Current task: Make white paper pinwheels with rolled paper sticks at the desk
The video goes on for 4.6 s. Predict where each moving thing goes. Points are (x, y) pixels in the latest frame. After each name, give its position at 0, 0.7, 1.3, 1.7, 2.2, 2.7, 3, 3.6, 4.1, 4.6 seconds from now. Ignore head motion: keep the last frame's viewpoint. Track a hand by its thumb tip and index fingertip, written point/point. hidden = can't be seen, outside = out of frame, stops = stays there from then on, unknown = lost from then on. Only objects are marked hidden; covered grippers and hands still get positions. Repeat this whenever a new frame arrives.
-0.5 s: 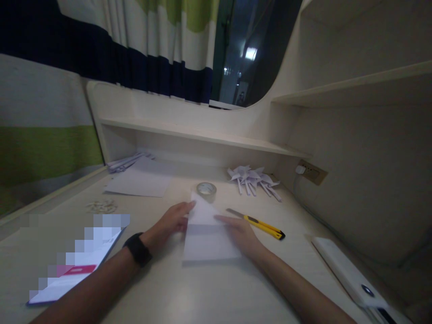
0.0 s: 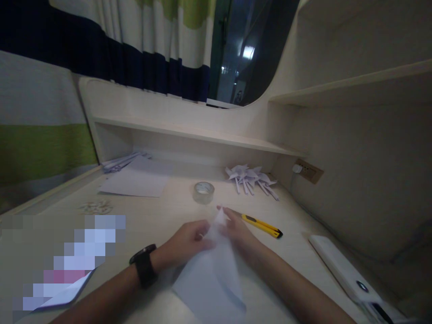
white paper sheet: (213, 274) (222, 267) (222, 267) (221, 263) (224, 262) (219, 255) (212, 247) (211, 255) stops
left hand: (214, 241)/(212, 236) (214, 235)/(221, 223) (214, 234)/(223, 225) (212, 232)/(219, 224) (213, 232)/(220, 225) (220, 215)/(225, 210) (210, 212)/(217, 209) (207, 223)/(219, 217) (207, 226)/(220, 217) (207, 222)/(218, 215)
right hand: (219, 228)/(218, 209) (225, 216)/(232, 206) (226, 215)/(233, 206) (233, 207)/(232, 208) (237, 206)/(236, 210) (231, 200)/(230, 205) (226, 196)/(225, 200) (232, 200)/(230, 203) (235, 198)/(234, 204) (237, 199)/(235, 201)

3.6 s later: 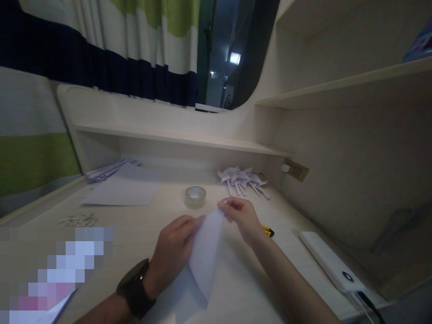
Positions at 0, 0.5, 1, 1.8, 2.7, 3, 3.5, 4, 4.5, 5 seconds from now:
white paper sheet: (201, 261) (202, 261) (202, 259) (204, 261) (206, 271) (206, 271) (203, 264) (206, 267) (206, 270) (207, 271)
right hand: (220, 203)/(220, 207) (224, 201)/(223, 207) (225, 202)/(224, 204) (227, 202)/(226, 205) (227, 202)/(228, 205) (232, 198)/(231, 203) (218, 204)/(216, 213) (220, 202)/(219, 209) (233, 194)/(231, 199) (220, 202)/(220, 207)

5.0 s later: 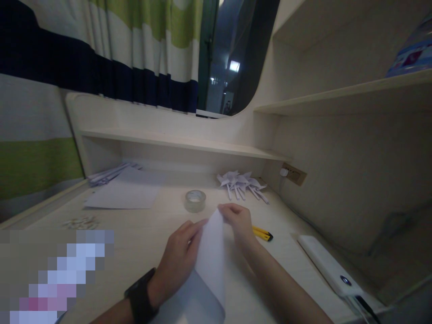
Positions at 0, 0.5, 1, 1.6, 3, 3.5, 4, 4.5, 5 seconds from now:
white paper sheet: (206, 273) (208, 274) (205, 273) (208, 273) (206, 275) (218, 278) (226, 289) (214, 280) (204, 268)
left hand: (201, 230)/(210, 223) (204, 232)/(212, 225) (199, 227)/(207, 220) (197, 227)/(205, 218) (195, 213)/(196, 212) (192, 219)/(193, 227) (186, 237)/(183, 249) (197, 218)/(190, 239) (193, 211)/(188, 230)
right hand: (219, 206)/(219, 211) (223, 203)/(223, 208) (212, 209)/(213, 218) (213, 210)/(213, 221) (202, 231)/(207, 242) (202, 238)/(209, 247) (205, 252)/(210, 258) (201, 235)/(208, 244) (197, 230)/(204, 242)

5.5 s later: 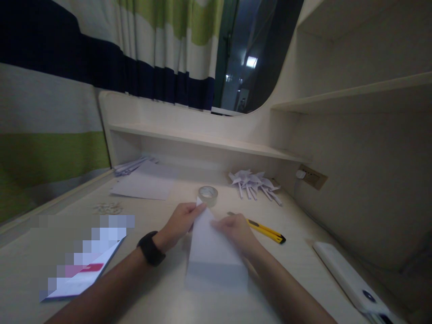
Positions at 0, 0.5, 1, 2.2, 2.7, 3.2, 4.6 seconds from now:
white paper sheet: (213, 250) (208, 252) (202, 250) (192, 243) (193, 242) (205, 240) (231, 269)
left hand: (206, 203)/(198, 221) (202, 200)/(195, 215) (198, 197)/(191, 211) (191, 190)/(184, 204) (187, 187)/(182, 202) (193, 192)/(187, 208) (203, 248)/(188, 255)
right hand: (212, 223)/(217, 237) (210, 223)/(221, 240) (210, 226)/(223, 243) (210, 238)/(221, 247) (213, 241)/(224, 249) (225, 221)/(219, 222) (231, 244)/(231, 244)

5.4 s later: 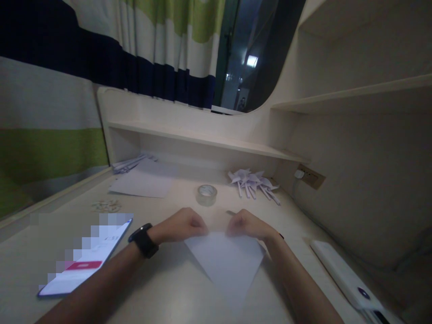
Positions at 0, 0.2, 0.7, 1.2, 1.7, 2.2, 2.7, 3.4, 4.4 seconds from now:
white paper sheet: (226, 261) (228, 270) (227, 275) (209, 258) (215, 258) (226, 256) (236, 250) (213, 246) (219, 221)
left hand: (208, 231)/(202, 241) (208, 238)/(207, 246) (208, 240)/(203, 249) (195, 225)/(188, 232) (200, 232)/(195, 239) (200, 237)/(196, 246) (205, 222)/(201, 232) (198, 225)/(194, 231) (204, 204)/(202, 208)
right hand: (229, 237)/(228, 237) (224, 243)/(222, 244) (220, 246)/(218, 247) (245, 240)/(241, 242) (219, 237)/(219, 239) (231, 232)/(230, 235) (236, 228)/(237, 231) (242, 220)/(241, 222) (224, 214)/(221, 217)

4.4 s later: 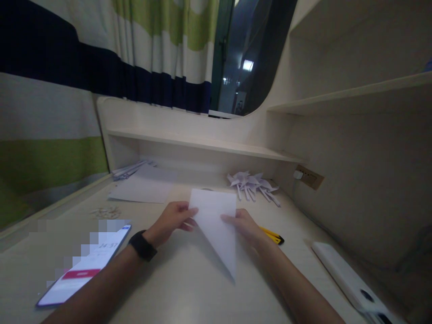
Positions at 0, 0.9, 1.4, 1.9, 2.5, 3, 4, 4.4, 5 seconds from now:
white paper sheet: (217, 225) (217, 235) (219, 237) (223, 238) (219, 229) (221, 237) (215, 244) (220, 268) (218, 261)
left hand: (201, 209)/(200, 213) (196, 224)/(198, 226) (195, 223)/(196, 224) (194, 221)/(196, 222) (195, 218)/(199, 219) (195, 219)/(195, 220) (193, 215)/(194, 220) (208, 229)/(207, 229) (228, 224)/(232, 221)
right hand: (222, 218)/(219, 220) (225, 227)/(222, 224) (227, 226)/(223, 220) (229, 225)/(226, 222) (229, 224)/(224, 219) (229, 224)/(226, 222) (229, 236)/(223, 229) (229, 231)/(219, 231) (225, 220)/(221, 220)

